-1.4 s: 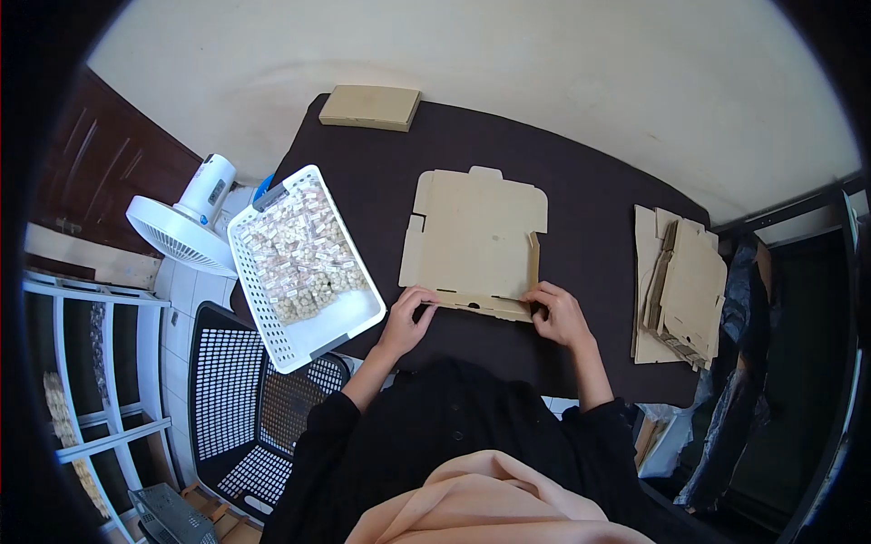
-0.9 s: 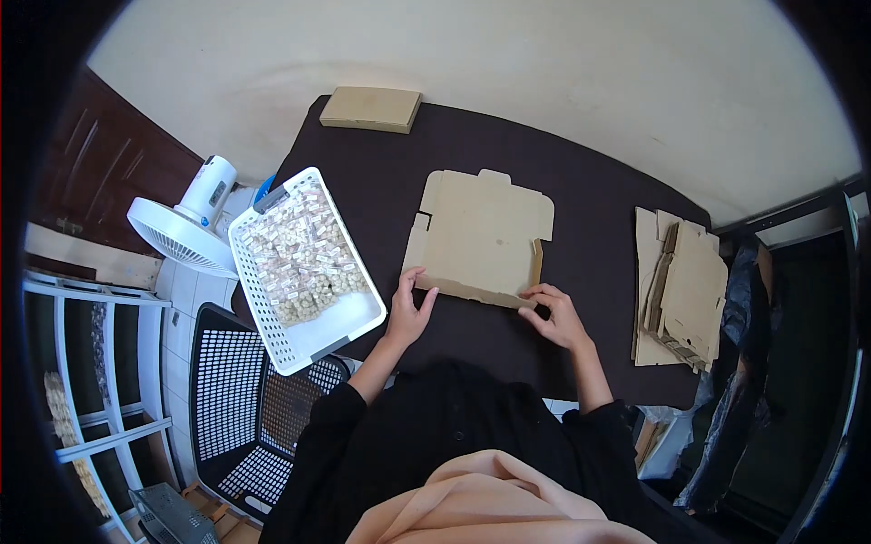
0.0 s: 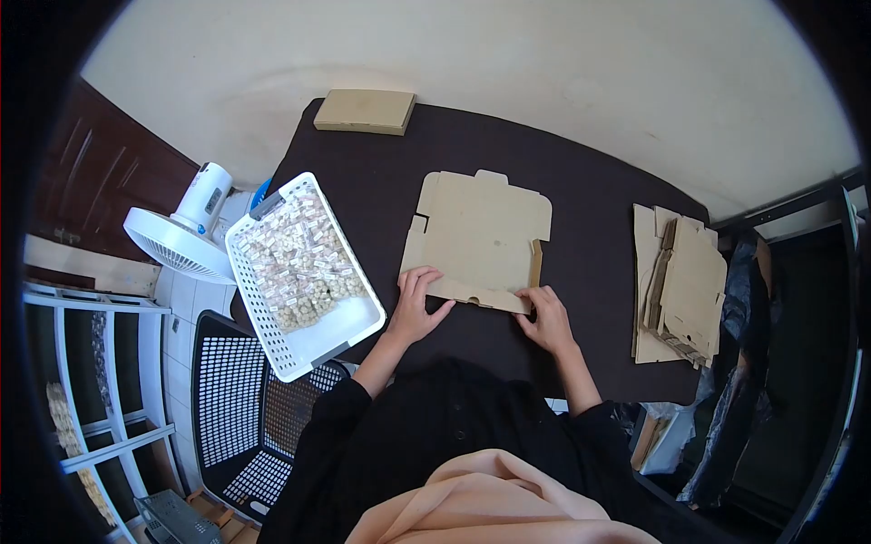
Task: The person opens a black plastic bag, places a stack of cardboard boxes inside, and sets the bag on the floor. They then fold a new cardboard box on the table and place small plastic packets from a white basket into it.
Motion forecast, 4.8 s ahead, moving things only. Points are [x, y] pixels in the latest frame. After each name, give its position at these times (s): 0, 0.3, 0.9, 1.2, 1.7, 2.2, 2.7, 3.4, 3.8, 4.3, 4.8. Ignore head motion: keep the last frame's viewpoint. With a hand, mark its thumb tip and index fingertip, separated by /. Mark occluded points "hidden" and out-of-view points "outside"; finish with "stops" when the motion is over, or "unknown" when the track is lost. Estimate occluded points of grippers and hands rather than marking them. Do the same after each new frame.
unfolded cardboard box: [478, 243] [476, 242] [476, 242] [472, 247] [468, 261] [464, 262] [466, 259] stops
left hand: [449, 300]/[440, 278] [448, 299]/[442, 283] [448, 300]/[448, 294] [450, 310]/[450, 303] [445, 324]/[447, 318] [429, 324]/[428, 316] [431, 324]/[430, 318] [428, 326]/[428, 319] [428, 328]/[429, 311] [433, 328]/[434, 309] [428, 327]/[425, 323]
right hand: [520, 314]/[522, 295] [512, 312]/[515, 298] [493, 309]/[493, 300] [493, 313]/[490, 305] [474, 325]/[471, 320] [473, 326]/[469, 321] [469, 322]/[466, 317] [460, 324]/[462, 319] [343, 285]/[338, 268] [342, 279]/[344, 271] [363, 255]/[364, 254]

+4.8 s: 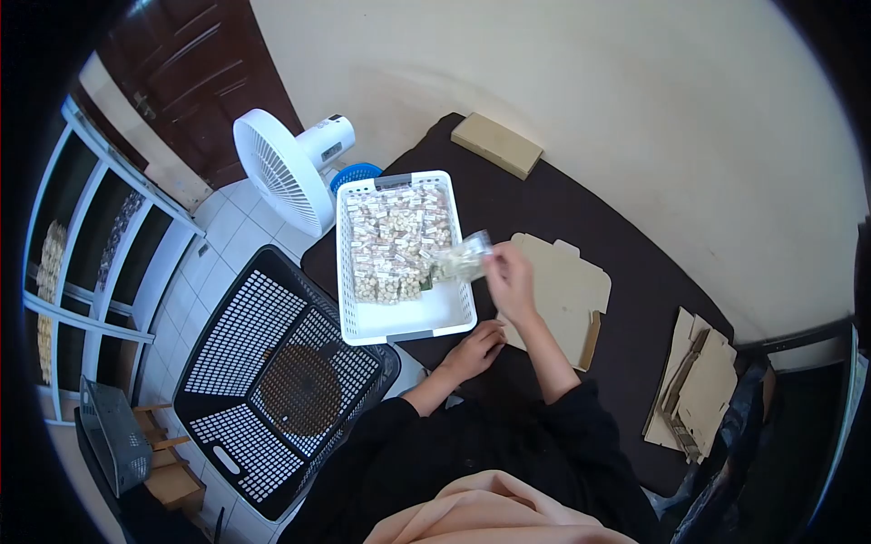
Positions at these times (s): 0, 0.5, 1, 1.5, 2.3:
bunch of small plastic packets: [460, 261] [521, 318] [517, 324] stops
right hand: [489, 261]/[490, 261] [528, 311]/[531, 312] [521, 311]/[522, 305] [536, 326]/[544, 311] [519, 328]/[526, 315]

